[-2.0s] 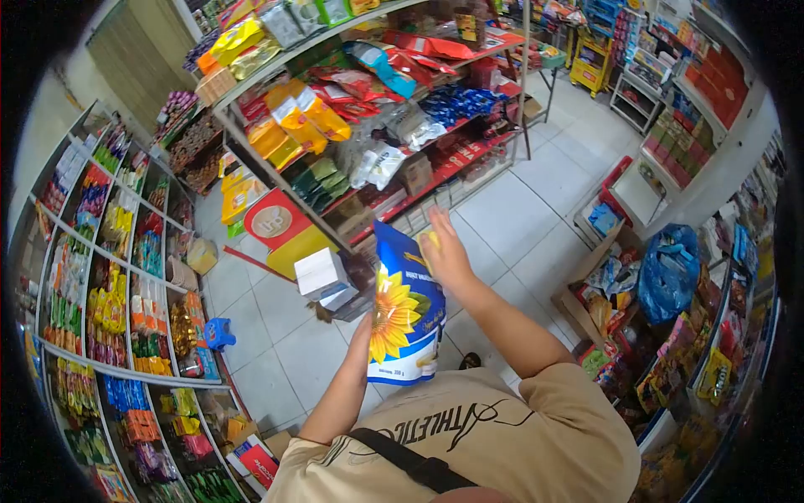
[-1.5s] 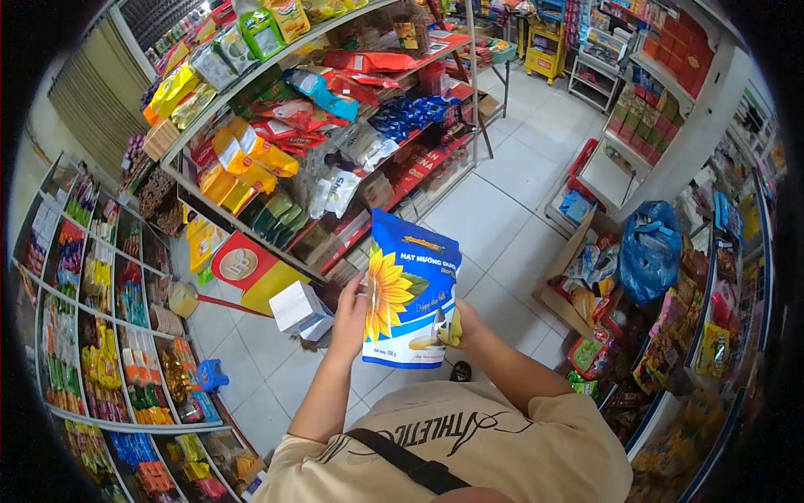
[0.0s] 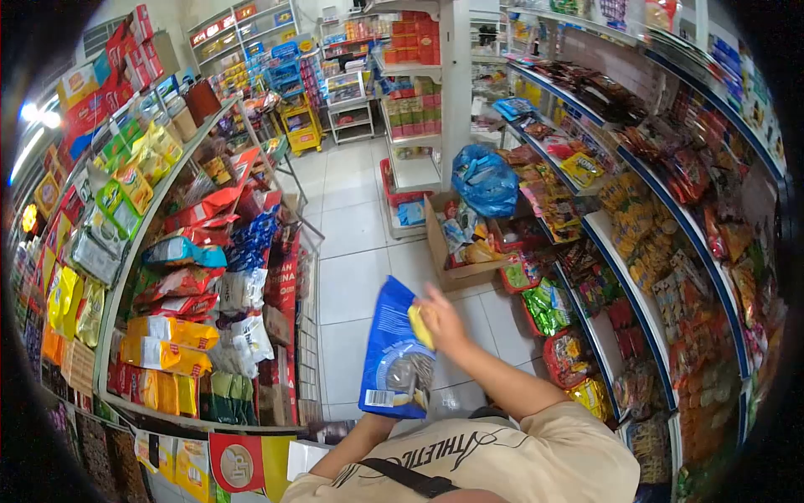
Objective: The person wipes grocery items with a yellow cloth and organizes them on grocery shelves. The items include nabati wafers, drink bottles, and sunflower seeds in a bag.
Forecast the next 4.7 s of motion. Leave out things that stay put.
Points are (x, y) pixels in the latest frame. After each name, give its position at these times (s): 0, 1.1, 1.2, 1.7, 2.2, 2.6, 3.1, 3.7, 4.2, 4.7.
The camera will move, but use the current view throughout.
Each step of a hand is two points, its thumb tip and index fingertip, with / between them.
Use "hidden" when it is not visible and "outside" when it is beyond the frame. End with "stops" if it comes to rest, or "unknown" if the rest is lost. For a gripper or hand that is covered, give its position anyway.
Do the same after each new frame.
blue sunflower seed bag: (398, 352) (584, 284) (588, 277) (596, 265) (595, 226) (589, 215) (628, 232) (624, 226) (639, 223) (777, 204)
yellow cloth: (421, 326) (605, 253) (614, 267) (616, 267) (624, 230) (621, 217) (599, 206) (577, 195) (575, 200) (585, 190)
left hand: (390, 358)/(405, 345) (593, 292)/(609, 294) (596, 279)/(611, 277) (602, 272)/(613, 274) (598, 229)/(610, 234) (585, 212)/(598, 223) (599, 196)/(602, 192) (573, 182)/(591, 191) (585, 186)/(602, 195) (577, 172)/(593, 177)
right hand: (418, 315)/(414, 303) (603, 242)/(601, 241) (612, 258)/(610, 257) (616, 254)/(616, 258) (625, 221)/(626, 216) (622, 233)/(632, 215) (619, 246)/(632, 246) (606, 232)/(616, 227) (616, 225)/(625, 221) (765, 221)/(777, 230)

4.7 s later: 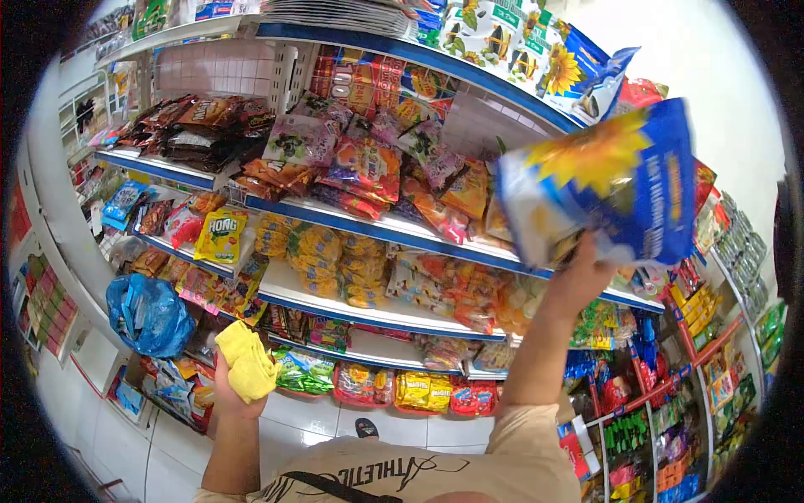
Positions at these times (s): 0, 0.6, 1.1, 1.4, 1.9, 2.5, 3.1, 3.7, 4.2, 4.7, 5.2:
blue sunflower seed bag: (597, 189) (569, 55) (553, 50) (553, 50) hidden hidden hidden hidden hidden hidden hidden
yellow cloth: (246, 361) (262, 380) (263, 369) (288, 361) (314, 356) hidden hidden (304, 380) outside outside outside
blue sunflower seed bag: (607, 88) (607, 88) (607, 88) (623, 84) (509, 180) (260, 346) (232, 352) (265, 412) outside outside outside
left hand: (216, 344)/(240, 329) (219, 363)/(246, 349) (223, 355)/(249, 336) (253, 348)/(266, 329) (311, 368)/(305, 344) (253, 402)/(255, 378) (251, 404)/(256, 384) (316, 441)/(288, 437) outside outside outside
right hand: (587, 231)/(607, 223) (562, 63)/(592, 53) (597, 83)/(636, 86) (608, 103)/(645, 105) (531, 254)/(533, 216) (331, 416)/(330, 412) (309, 395)/(307, 396) (287, 367)/(277, 379) outside outside outside

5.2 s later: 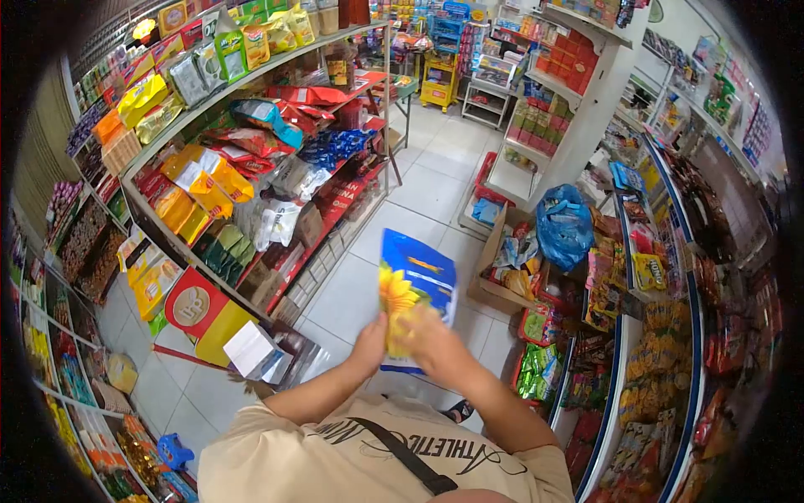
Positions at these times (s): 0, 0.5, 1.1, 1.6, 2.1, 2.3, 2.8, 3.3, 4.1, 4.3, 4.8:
yellow cloth: (408, 329) (436, 272) (443, 275) (430, 278) (398, 318) (420, 292) (412, 311) (384, 334) (400, 319) (394, 323) (442, 354)
blue sunflower seed bag: (415, 299) (430, 320) (415, 317) (395, 309) (346, 263) (393, 301) (373, 301) (398, 325) (388, 318) (389, 317) (418, 330)
left hand: (381, 316)/(397, 321) (394, 332)/(402, 345) (385, 330)/(391, 340) (374, 332)/(383, 340) (330, 295)/(349, 293) (372, 326)/(380, 328) (347, 297)/(373, 294) (368, 323)/(390, 323) (364, 316)/(387, 315) (364, 311)/(387, 309) (406, 328)/(415, 327)
right hand: (416, 351)/(395, 336) (437, 294)/(430, 271) (447, 286)/(447, 266) (434, 300)/(430, 270) (408, 338)/(401, 307) (422, 316)/(416, 284) (416, 331)/(407, 315) (391, 354)/(378, 340) (403, 337)/(398, 319) (392, 344)/(392, 326) (439, 330)/(443, 332)

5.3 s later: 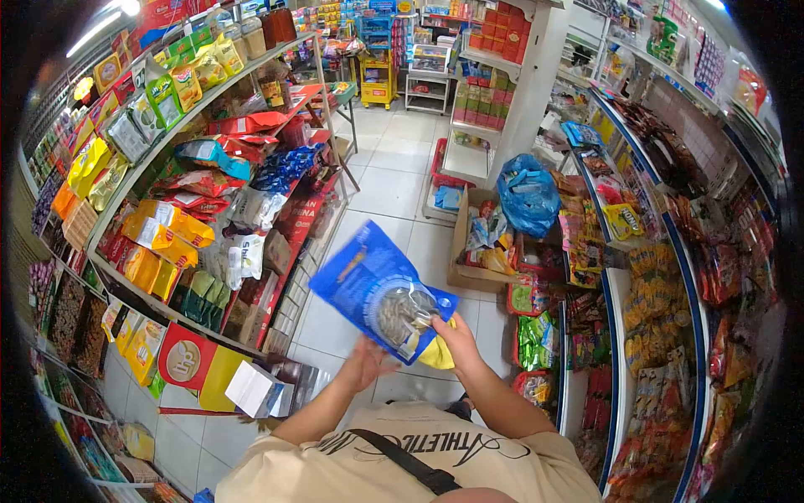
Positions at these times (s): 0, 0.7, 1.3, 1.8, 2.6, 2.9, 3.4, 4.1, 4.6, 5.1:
yellow cloth: (438, 351) (391, 334) (384, 327) (407, 301) (379, 354) (395, 343) (406, 339) (382, 355) (385, 356) (540, 339)
blue sunflower seed bag: (383, 293) (371, 306) (397, 317) (415, 343) (378, 314) (357, 302) (347, 298) (362, 303) (377, 324) (509, 375)
left hand: (367, 342)/(382, 329) (368, 334)/(365, 320) (387, 342)/(389, 329) (394, 360)/(400, 354) (343, 327)/(364, 323) (332, 324)/(355, 313) (319, 314)/(342, 302) (339, 325)/(364, 321) (352, 332)/(373, 335) (488, 378)/(498, 387)
right hand: (434, 319)/(431, 310) (389, 354)/(378, 334) (390, 351)/(373, 331) (407, 328)/(394, 303) (382, 387)/(359, 375) (406, 366)/(386, 350) (414, 359)/(401, 334) (390, 380)/(367, 368) (396, 379)/(369, 367) (544, 347)/(540, 330)

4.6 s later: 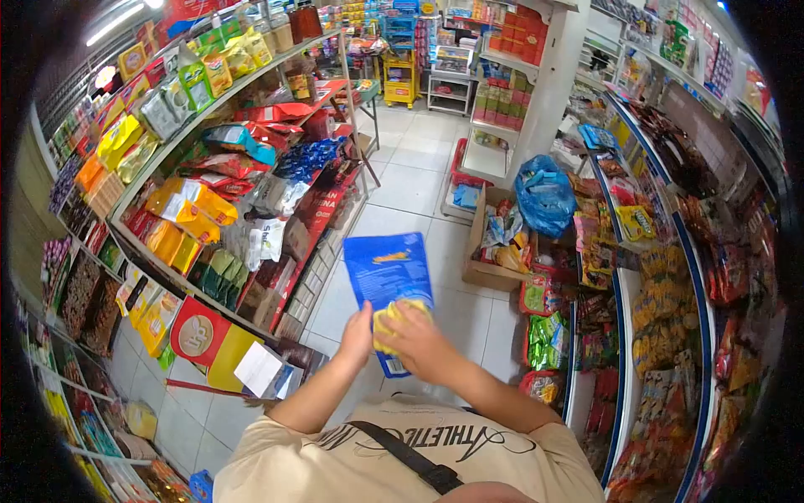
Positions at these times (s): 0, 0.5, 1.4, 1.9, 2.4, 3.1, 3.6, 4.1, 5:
yellow cloth: (396, 323) (547, 324) (562, 370) (568, 397) (553, 375) (529, 389) (549, 434) (542, 434) (562, 443)
blue sunflower seed bag: (391, 297) (511, 352) (595, 396) (603, 386) (576, 412) (576, 432) (574, 440) (588, 437) (523, 439)
left hand: (366, 302)/(386, 308) (494, 355)/(503, 367) (578, 398)/(591, 398) (562, 404)/(563, 390) (561, 380)/(542, 354) (532, 396)/(528, 367) (548, 448)/(562, 416) (547, 445)/(553, 420) (549, 450)/(573, 430)
right hand: (405, 348)/(380, 333) (551, 332)/(547, 315) (636, 419)/(614, 403) (611, 429)/(616, 404) (585, 459)/(593, 428) (603, 469)/(606, 442) (603, 473)/(605, 449) (608, 477)/(609, 459) (557, 458)/(559, 436)

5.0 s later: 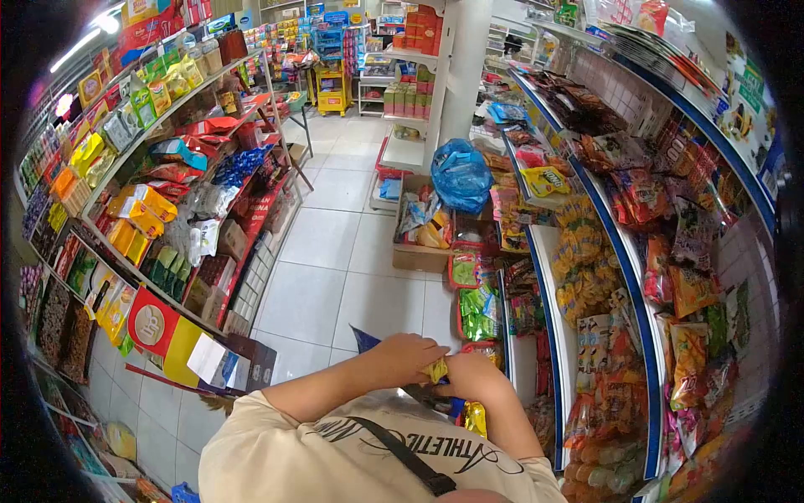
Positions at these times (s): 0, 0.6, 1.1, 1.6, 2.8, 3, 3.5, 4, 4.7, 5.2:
yellow cloth: (436, 370) (342, 292) (388, 293) (375, 295) (368, 285) (371, 296) (439, 318) (439, 309) (440, 299) (454, 279)
blue sunflower seed bag: (408, 375) (454, 353) hidden hidden hidden hidden hidden hidden hidden hidden
red pumpkin seed bag: hidden hidden hidden hidden hidden hidden (533, 254) (420, 253) (433, 268) (439, 294)
left hand: (425, 379)/(445, 355) (345, 297)/(345, 290) (389, 302)/(393, 286) (375, 303)/(381, 284) (366, 288)/(375, 270) (375, 275)/(384, 259) (427, 289)/(456, 265) (407, 304)/(410, 268) (409, 316)/(413, 284) (401, 304)/(422, 294)
right hand: (445, 393)/(445, 370) (488, 388)/(492, 356) unknown

